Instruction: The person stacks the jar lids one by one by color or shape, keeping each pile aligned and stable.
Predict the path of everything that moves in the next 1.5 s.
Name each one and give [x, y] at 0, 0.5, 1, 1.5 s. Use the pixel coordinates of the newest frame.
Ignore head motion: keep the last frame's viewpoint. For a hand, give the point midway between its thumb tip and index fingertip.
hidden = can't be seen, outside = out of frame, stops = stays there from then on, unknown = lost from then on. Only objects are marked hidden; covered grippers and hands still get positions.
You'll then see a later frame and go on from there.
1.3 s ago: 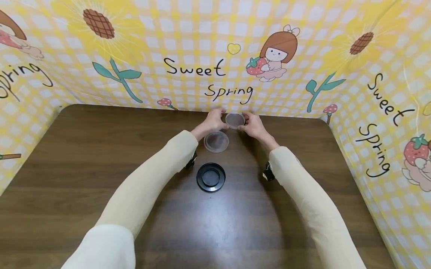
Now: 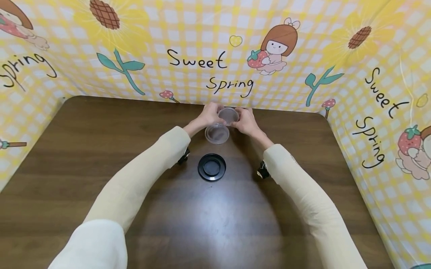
small clear plastic lid: [228, 116] [223, 121] [218, 127] [217, 130]
left hand: [218, 117] [213, 120] [207, 126] [207, 129]
right hand: [225, 117] [221, 121] [215, 126] [215, 129]

